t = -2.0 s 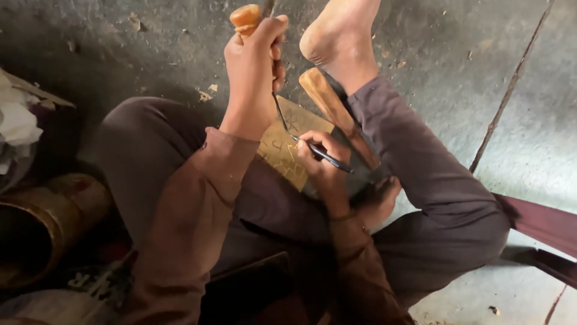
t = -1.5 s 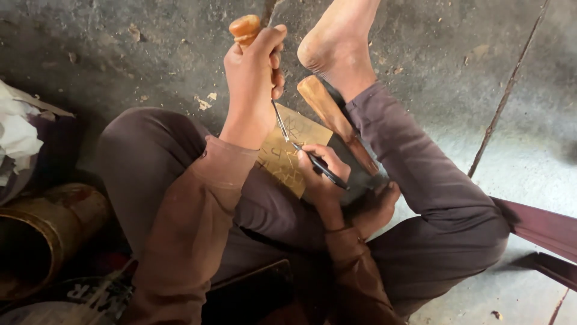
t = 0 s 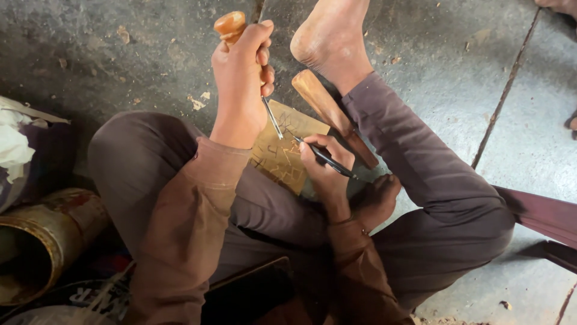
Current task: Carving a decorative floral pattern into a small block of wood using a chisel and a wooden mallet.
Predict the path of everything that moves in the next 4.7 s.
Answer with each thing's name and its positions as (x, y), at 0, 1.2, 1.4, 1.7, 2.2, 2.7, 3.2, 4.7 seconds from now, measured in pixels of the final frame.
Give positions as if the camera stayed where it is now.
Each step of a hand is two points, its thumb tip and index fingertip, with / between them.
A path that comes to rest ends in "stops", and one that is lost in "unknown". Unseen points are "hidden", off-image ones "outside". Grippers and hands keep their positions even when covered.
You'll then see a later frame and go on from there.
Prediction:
black pen: (325, 158) (314, 166) (313, 166) (315, 168) (320, 166) (326, 158) (324, 155) (321, 148)

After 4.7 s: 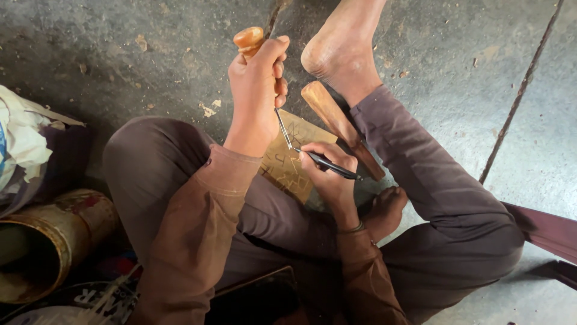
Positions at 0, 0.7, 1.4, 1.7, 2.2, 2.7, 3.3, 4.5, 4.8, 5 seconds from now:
black pen: (326, 163) (334, 164) (335, 164) (334, 165) (333, 161) (338, 160) (336, 159) (328, 161) stops

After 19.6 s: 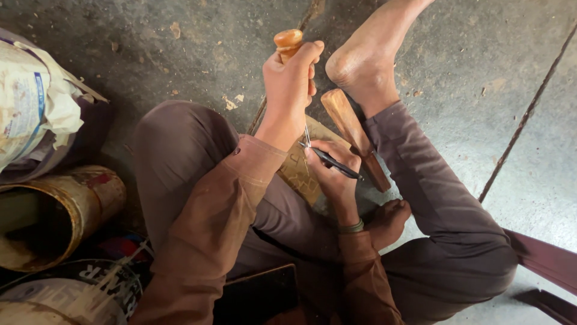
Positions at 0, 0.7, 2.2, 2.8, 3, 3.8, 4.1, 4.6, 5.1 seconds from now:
black pen: (332, 161) (338, 164) (331, 168) (339, 159) (341, 158) (337, 157) (343, 154) (350, 152) (345, 134)
left hand: (318, 44)/(310, 59) (316, 42)/(307, 58) (314, 49)/(305, 65) (313, 50)/(306, 65) (314, 47)/(306, 63) (316, 47)/(306, 64) (312, 44)/(303, 62) (305, 44)/(300, 58) (296, 30)/(292, 49)
right hand: (308, 150)/(312, 143) (314, 153)/(316, 145) (308, 156)/(312, 149) (314, 153)/(315, 145) (314, 151)/(316, 143) (309, 150)/(311, 142) (317, 148)/(319, 141) (324, 147)/(324, 140) (323, 138)/(321, 126)

